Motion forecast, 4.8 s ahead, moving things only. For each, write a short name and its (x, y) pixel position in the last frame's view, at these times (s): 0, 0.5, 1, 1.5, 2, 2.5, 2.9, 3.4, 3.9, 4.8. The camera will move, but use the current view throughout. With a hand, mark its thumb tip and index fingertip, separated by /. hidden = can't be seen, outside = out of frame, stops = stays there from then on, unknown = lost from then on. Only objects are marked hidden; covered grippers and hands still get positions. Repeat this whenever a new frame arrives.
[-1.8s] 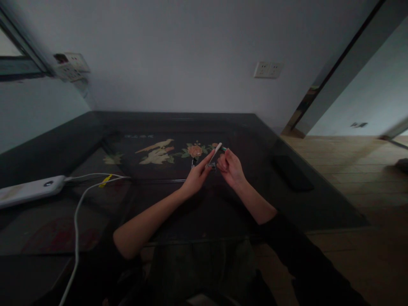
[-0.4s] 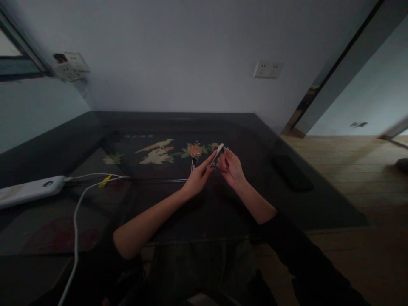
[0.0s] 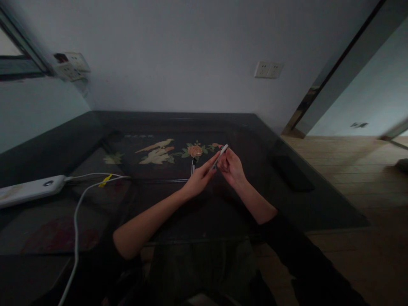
white nail file: (219, 156) (214, 154) (218, 156) (214, 154) (217, 156) (210, 152) (209, 153) (202, 148) (206, 152) (202, 148)
small metal nail clipper: (225, 151) (225, 151) (224, 150) (224, 150) (216, 156) (209, 161) stops
left hand: (215, 171)/(217, 153) (212, 168)/(213, 151) (215, 171)/(217, 153) (213, 169)/(214, 152) (214, 170)/(216, 151) (207, 166)/(209, 157) (206, 164)/(205, 164) (206, 161)/(205, 157) stops
right hand: (226, 149)/(220, 150) (226, 148)/(224, 156) (226, 148)/(221, 150) (225, 149)/(223, 155) (225, 148)/(221, 152) (209, 158)/(207, 163) (207, 159)/(207, 164) (210, 158)/(212, 162) stops

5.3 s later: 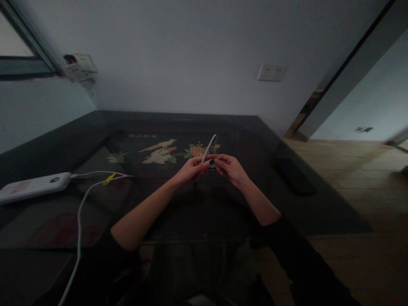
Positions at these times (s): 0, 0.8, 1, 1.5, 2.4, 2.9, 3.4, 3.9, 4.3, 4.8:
white nail file: (208, 150) (213, 157) (216, 160) (229, 152) (218, 159) (217, 155) (212, 152) stops
small metal nail clipper: (212, 161) (209, 160) (208, 160) (207, 160) (206, 164) (201, 153) (199, 149) stops
left hand: (211, 163)/(217, 158) (215, 175)/(213, 171) (217, 181)/(215, 176) (211, 168)/(209, 157) (212, 172)/(213, 158) (205, 156)/(206, 149) (199, 150)/(202, 147) stops
right hand: (214, 159)/(215, 163) (213, 161)/(212, 157) (210, 164)/(209, 163) (224, 150)/(223, 154) (209, 163)/(211, 166) (216, 155)/(210, 155) (213, 160)/(208, 150) stops

